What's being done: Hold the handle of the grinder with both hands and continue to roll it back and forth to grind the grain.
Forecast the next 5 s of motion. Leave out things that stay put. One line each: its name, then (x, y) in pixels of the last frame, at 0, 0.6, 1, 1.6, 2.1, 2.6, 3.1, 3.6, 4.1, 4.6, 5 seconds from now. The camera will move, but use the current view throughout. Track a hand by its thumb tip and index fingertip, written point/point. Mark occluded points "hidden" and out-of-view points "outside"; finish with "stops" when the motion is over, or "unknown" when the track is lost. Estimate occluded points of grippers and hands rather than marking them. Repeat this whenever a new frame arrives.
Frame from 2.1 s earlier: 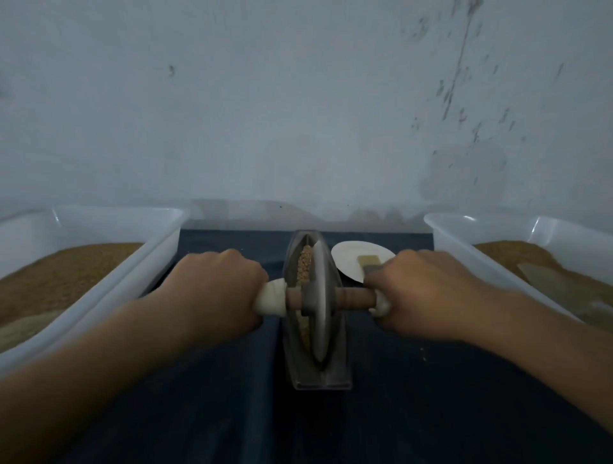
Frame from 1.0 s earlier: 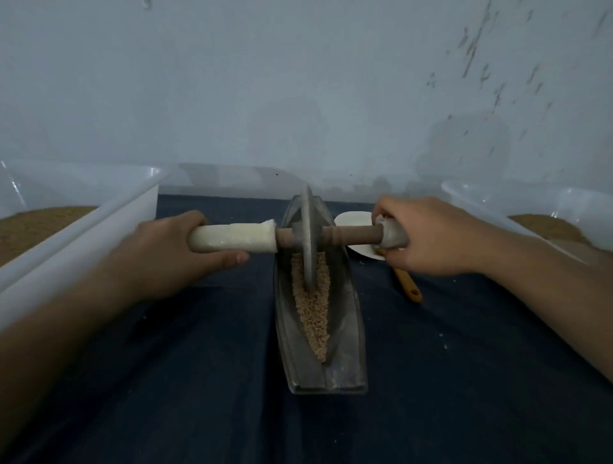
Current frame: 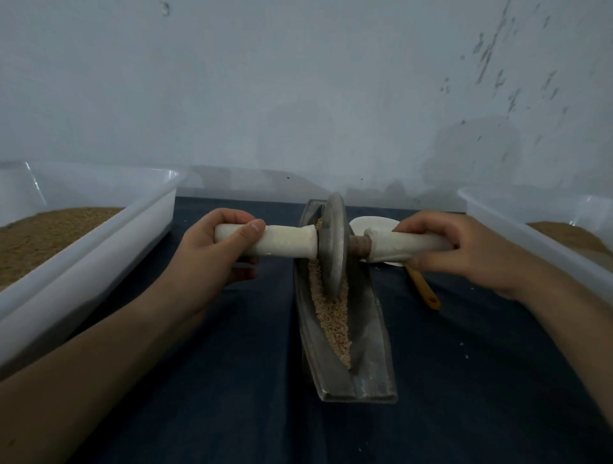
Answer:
metal grinding wheel with white handles: (332, 244) (332, 245) (329, 244) (335, 240) (324, 224) (335, 262) (318, 234) (339, 264) (331, 228) (347, 264) (335, 235)
left hand: (262, 226)/(255, 228) (244, 219)/(243, 223) (266, 244)/(265, 196) (270, 247)/(279, 224) (267, 235)/(273, 220) (252, 277)/(267, 257) (270, 253)/(271, 233) (248, 297)/(274, 239) (276, 250)/(286, 218) (263, 291)/(284, 250) (285, 255)/(291, 220)
right hand: (405, 260)/(396, 239) (421, 218)/(410, 239) (405, 210)/(399, 221) (390, 276)/(368, 237) (368, 235)/(369, 224) (390, 285)/(390, 265) (373, 254)/(364, 225) (383, 325)/(385, 226) (376, 279)/(367, 208) (414, 339)/(395, 246) (377, 285)/(373, 221)

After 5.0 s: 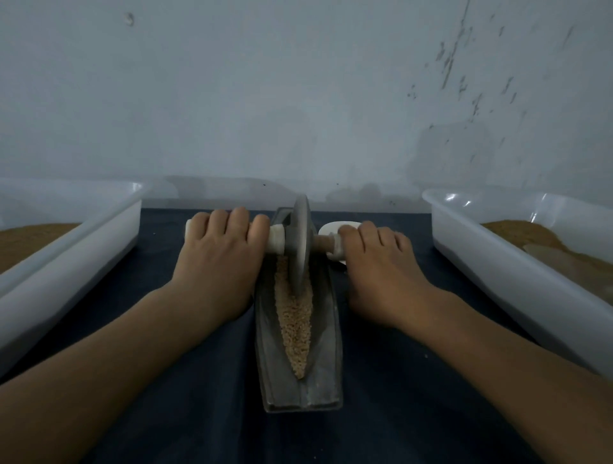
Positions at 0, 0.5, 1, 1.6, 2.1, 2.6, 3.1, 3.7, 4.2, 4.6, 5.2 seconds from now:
metal grinding wheel with white handles: (300, 242) (297, 260) (290, 265) (287, 230) (299, 281) (287, 254) (301, 239) (298, 278) (294, 230) (302, 280) (301, 272)
left hand: (250, 265)/(255, 230) (225, 304)/(248, 252) (228, 342)/(250, 256) (259, 267)/(255, 220) (207, 349)/(239, 267) (232, 313)/(248, 242) (242, 244)/(254, 222) (202, 297)/(228, 270) (246, 241)/(252, 218) (197, 299)/(231, 274) (209, 297)/(244, 264)
right hand: (343, 290)/(337, 227) (354, 308)/(343, 249) (347, 312)/(335, 245) (337, 256)/(324, 214) (376, 336)/(342, 266) (344, 277)/(326, 233) (353, 255)/(337, 227) (383, 309)/(348, 272) (350, 247)/(333, 215) (391, 320)/(353, 273) (383, 304)/(348, 266)

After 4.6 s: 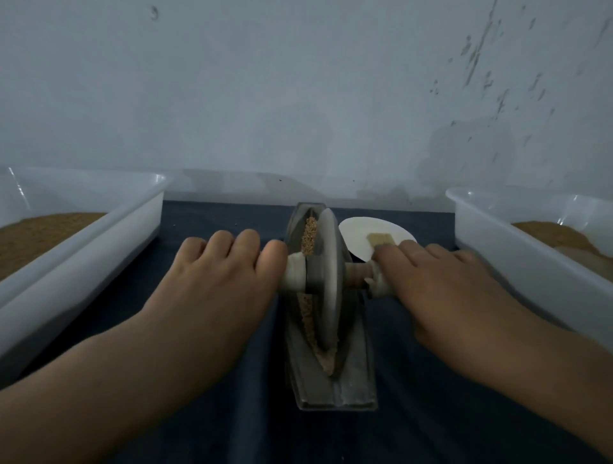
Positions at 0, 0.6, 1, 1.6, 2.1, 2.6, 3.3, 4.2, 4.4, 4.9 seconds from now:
metal grinding wheel with white handles: (327, 275) (326, 267) (310, 223) (324, 268) (320, 273) (312, 222) (310, 225) (315, 225) (305, 231) (221, 174)
left hand: (225, 290)/(256, 266) (234, 288)/(269, 257) (264, 237)/(268, 217) (224, 295)/(259, 261) (222, 313)/(265, 267) (260, 237)/(272, 209) (256, 241)/(269, 219) (265, 239)/(275, 216) (279, 246)/(268, 233) (216, 212)/(198, 209)
right hand: (415, 319)/(379, 270) (407, 302)/(373, 262) (372, 242)/(355, 209) (400, 299)/(370, 254) (409, 315)/(369, 263) (367, 238)/(350, 206) (366, 247)/(355, 209) (360, 246)/(352, 213) (358, 242)/(345, 203) (388, 237)/(397, 224)

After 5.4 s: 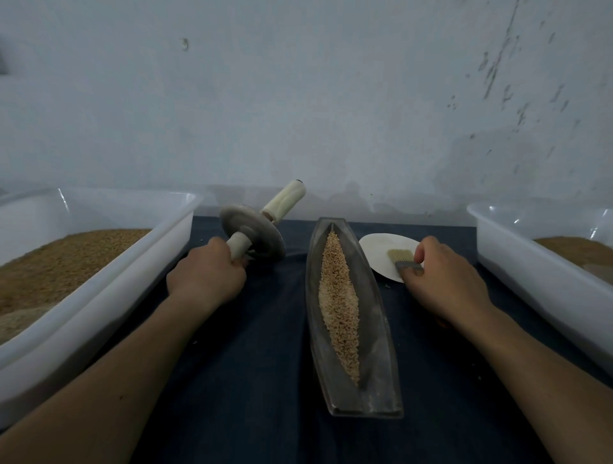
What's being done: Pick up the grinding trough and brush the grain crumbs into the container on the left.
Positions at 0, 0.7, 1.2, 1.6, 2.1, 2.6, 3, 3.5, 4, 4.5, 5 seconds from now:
metal grinding wheel with white handles: (252, 231) (258, 238) (258, 236) (258, 238) (256, 244) stops
boat-shaped metal grinding trough: (345, 311) (345, 311) (345, 311) (345, 311) (345, 311) (348, 311) (367, 308) (397, 301) (143, 140) outside outside
small brush with orange handle: (412, 271) (410, 270) (411, 271) (411, 271) (413, 272) (417, 261) (425, 255) (429, 241) (409, 203) outside outside
left hand: (245, 255)/(225, 257) (250, 275)/(236, 267) (262, 274)/(238, 246) (265, 268)/(234, 244) (328, 264)/(318, 273) (335, 310)/(339, 302) (337, 311)/(358, 301) (358, 283)/(372, 284) (128, 143)/(131, 157) outside outside
right hand: (406, 266)/(418, 261) (406, 270)/(417, 270) (409, 270)/(419, 270) (411, 270)/(420, 270) (409, 275)/(425, 265) (405, 266)/(417, 264) (408, 263)/(421, 259) (420, 252)/(426, 247) (419, 221)/(404, 217) (6, 13)/outside outside

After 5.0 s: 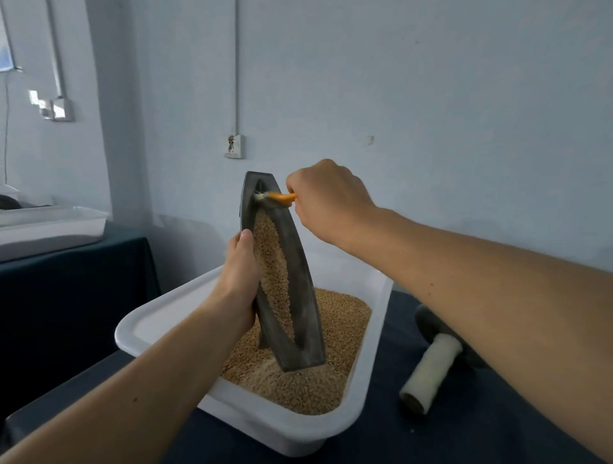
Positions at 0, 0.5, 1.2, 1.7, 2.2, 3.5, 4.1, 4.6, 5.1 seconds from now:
boat-shaped metal grinding trough: (279, 273) (266, 264) (260, 247) (256, 226) (264, 221) (250, 201) (265, 215) (598, 435) (574, 453)
small brush with orange handle: (280, 198) (280, 272) (288, 300) (284, 315) (284, 313) (298, 300) outside outside outside
left hand: (244, 232)/(260, 236) (233, 227)/(246, 225) (234, 217)/(237, 206) (234, 213)/(228, 191) (242, 215)/(235, 192) (229, 217)/(213, 187) (229, 194)/(234, 187) (585, 417)/(600, 405) (561, 434)/(561, 408)
right hand: (313, 197)/(304, 202) (290, 260)/(287, 266) (311, 289)/(301, 299) (320, 299)/(294, 310) (333, 311)/(287, 314) (381, 301)/(324, 296) outside outside outside

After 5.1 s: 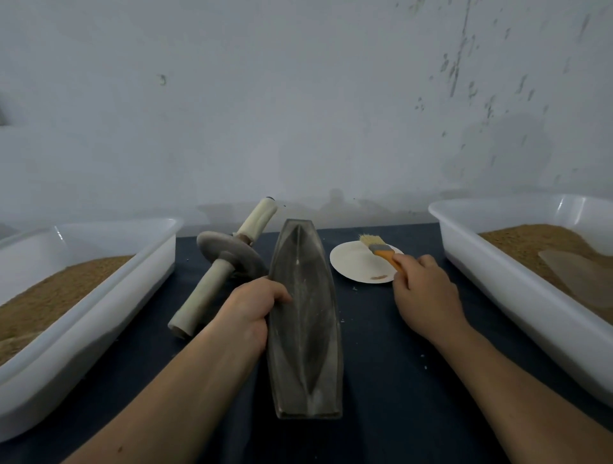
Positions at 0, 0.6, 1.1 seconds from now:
small brush with orange handle: (387, 255) (377, 265) (377, 274)
left hand: (286, 306)/(296, 286) (280, 310)/(291, 282) (270, 304)/(272, 285)
right hand: (398, 268)/(390, 249) (389, 280)/(382, 261) (374, 287)/(381, 270)

